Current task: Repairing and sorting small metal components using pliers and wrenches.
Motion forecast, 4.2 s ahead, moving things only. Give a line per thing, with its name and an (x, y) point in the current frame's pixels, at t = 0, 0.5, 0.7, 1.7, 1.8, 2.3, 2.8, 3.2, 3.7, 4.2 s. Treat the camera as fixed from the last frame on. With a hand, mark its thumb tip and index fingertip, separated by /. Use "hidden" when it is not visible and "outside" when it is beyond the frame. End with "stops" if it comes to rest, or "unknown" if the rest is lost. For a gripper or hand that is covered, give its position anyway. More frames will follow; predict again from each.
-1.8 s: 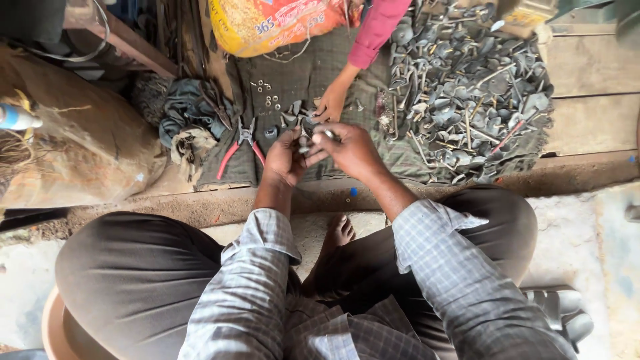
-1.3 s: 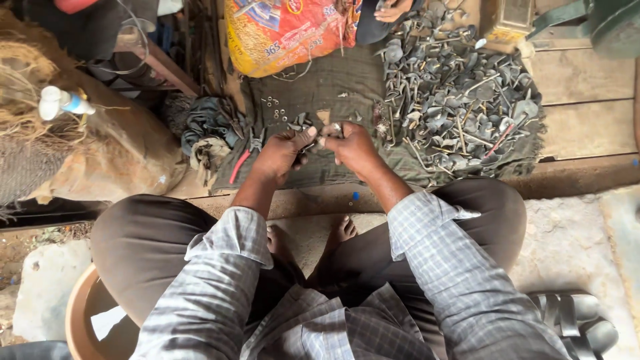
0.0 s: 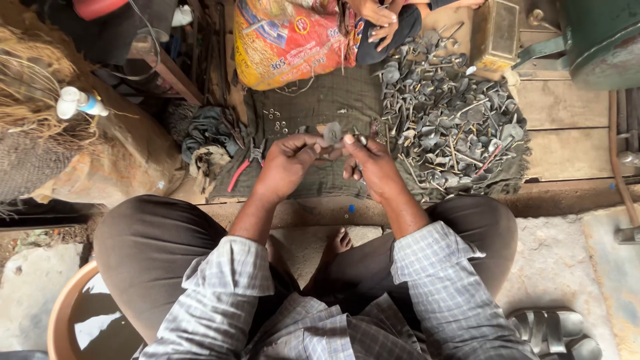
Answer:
silver open-ended wrench: (360, 150) (379, 162) (381, 145) (347, 122) (352, 123) (345, 166) (328, 173) (325, 169) (325, 159) hidden
short bolt with dark washer: hidden hidden hidden (318, 116) (318, 117) (321, 142) (318, 138) (316, 142) (315, 150) (314, 166)
left hand: (319, 146)/(327, 143) (279, 149)/(274, 144) (299, 163)/(294, 155) (311, 106)/(314, 106) (312, 107)/(312, 108) (306, 135)/(310, 136) (309, 141)/(308, 139) (314, 145)/(312, 145) (310, 145)/(309, 149) (313, 166)/(308, 166)
right hand: (350, 136)/(339, 145) (370, 134)/(366, 135) (373, 134)/(367, 128) (366, 100)/(352, 109) (366, 108)/(351, 114) (345, 139)/(326, 152) (333, 152)/(321, 161) (332, 153)/(321, 163) (328, 159)/(321, 168) (334, 175)/(332, 171)

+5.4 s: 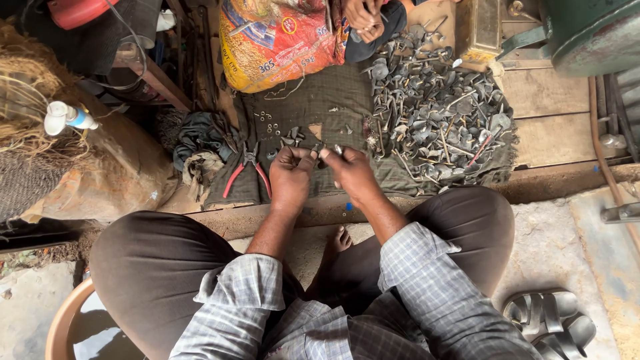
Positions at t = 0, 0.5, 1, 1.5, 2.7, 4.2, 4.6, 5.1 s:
silver open-ended wrench: (338, 152) (339, 152) (349, 150) (353, 149) (345, 149) (344, 151) (354, 142) (352, 145)
right hand: (325, 153)/(325, 154) (326, 159)/(323, 152) (331, 156)/(326, 148) (332, 152)/(326, 146) (324, 154)/(324, 148) (333, 162)/(324, 148) (334, 148)/(325, 142) (336, 156)/(321, 141)

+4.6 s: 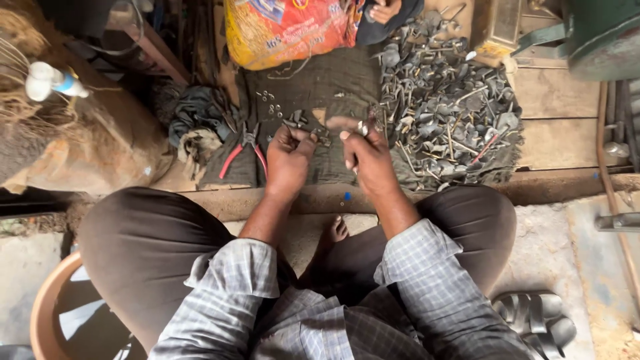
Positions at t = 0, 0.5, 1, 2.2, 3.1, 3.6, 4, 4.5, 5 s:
silver open-ended wrench: (361, 133) (358, 137) (355, 137) (352, 156) (343, 161) (342, 164) (343, 162) (350, 146) (337, 147)
short bolt with dark washer: (312, 137) (312, 142) (311, 142) (316, 137) (315, 141) (316, 142) (316, 143) (326, 147) (314, 149)
right hand: (340, 138)/(331, 131) (341, 147)/(327, 130) (342, 149)/(330, 133) (336, 138)/(330, 135) (333, 142)/(328, 139) (332, 143)/(328, 142) (330, 148)/(328, 141) (326, 150)/(330, 141) (317, 152)/(318, 147)

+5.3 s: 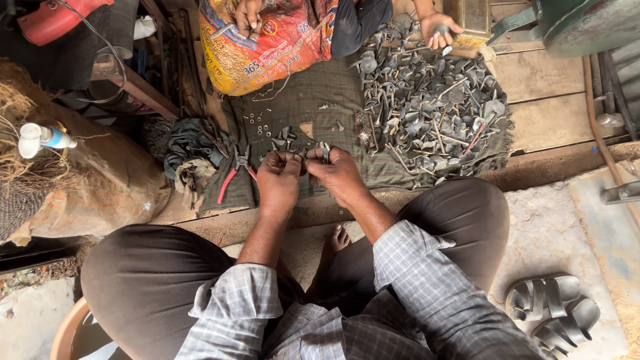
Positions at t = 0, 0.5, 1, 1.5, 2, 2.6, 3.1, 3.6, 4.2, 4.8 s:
silver open-ended wrench: (325, 155) (324, 156) (329, 183) (302, 185) (298, 171) hidden hidden hidden (307, 142) (323, 154)
gray bolt with washer and nut: hidden hidden hidden hidden hidden hidden hidden hidden (280, 141) (288, 164)
left hand: (296, 157)/(297, 160) (294, 158)/(295, 160) (237, 146)/(235, 150) (230, 157)/(230, 162) (266, 170)/(263, 174) (282, 176)/(278, 179) (267, 158)/(264, 154) (249, 158)/(250, 171) (269, 134)/(271, 127) (285, 172)/(278, 160)
right hand: (308, 165)/(306, 160) (307, 165)/(309, 160) (317, 173)/(316, 169) (289, 173)/(289, 178) (280, 161)/(281, 164) (399, 135)/(400, 136) (361, 158)/(366, 158) (286, 156)/(289, 154) (291, 125)/(289, 126) (305, 156)/(304, 152)

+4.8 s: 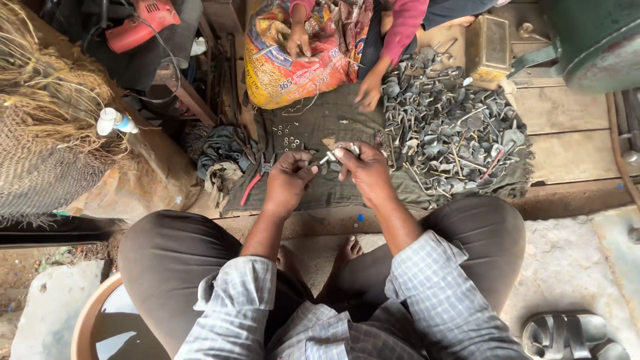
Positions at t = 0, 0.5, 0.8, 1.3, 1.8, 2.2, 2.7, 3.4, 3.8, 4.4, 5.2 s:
silver open-ended wrench: (354, 153) (345, 152) (341, 155) (345, 158) (341, 159) (347, 181) (346, 182) (335, 191) (334, 182) (334, 169) (344, 158)
gray bolt with washer and nut: (320, 161) (319, 162) (320, 162) (325, 163) (319, 164) (320, 163) (323, 163) (311, 178) (312, 173) (316, 170) (316, 166)
left hand: (316, 169)/(311, 158) (321, 170)/(318, 167) (317, 167)/(316, 162) (321, 167)/(319, 163) (316, 169)/(316, 164) (315, 173)/(317, 166) (318, 167)/(315, 163) (309, 157)/(301, 175) (310, 172)/(307, 176) (312, 169)/(306, 174) (312, 166)/(307, 171)
right hand: (337, 154)/(336, 150) (329, 152)/(329, 152) (331, 153)/(337, 158) (333, 155)/(337, 173) (328, 160)/(333, 168) (326, 163)/(330, 179) (329, 161)/(328, 175) (317, 177)/(316, 186) (316, 179)/(312, 163) (316, 177)/(315, 166) (325, 164)/(328, 163)

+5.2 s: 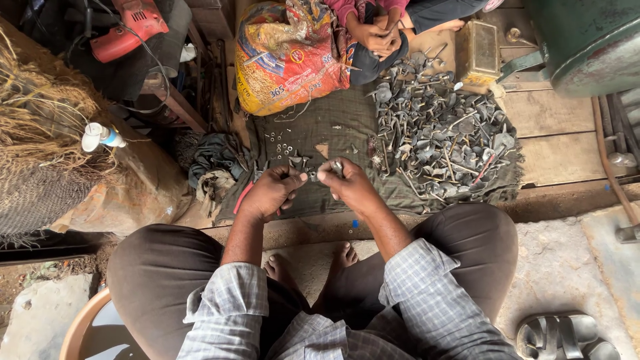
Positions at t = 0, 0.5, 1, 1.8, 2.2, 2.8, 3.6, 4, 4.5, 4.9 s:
silver open-ended wrench: (338, 168) (340, 167) (341, 166) (335, 188) (332, 179) (317, 192) (340, 198) (350, 200) (328, 167) (333, 171)
gray bolt with washer and nut: (310, 176) (313, 175) (313, 175) (309, 170) (314, 180) (304, 196) hidden hidden hidden hidden
left hand: (306, 177)/(300, 182) (308, 176)/(302, 182) (309, 175)/(304, 181) (300, 169)/(303, 170) (289, 174)/(291, 175) (295, 199)/(298, 198) (297, 187)/(294, 187) (299, 178)/(300, 165) (299, 178)/(296, 175) (299, 168)/(297, 163)
right hand: (319, 175)/(321, 173) (324, 170)/(327, 175) (324, 171)/(327, 173) (322, 170)/(321, 173) (316, 181)/(318, 182) (306, 198)/(307, 195) (390, 147)/(390, 149) (345, 184)/(343, 183) (320, 173)/(322, 170) (327, 177)/(325, 173)

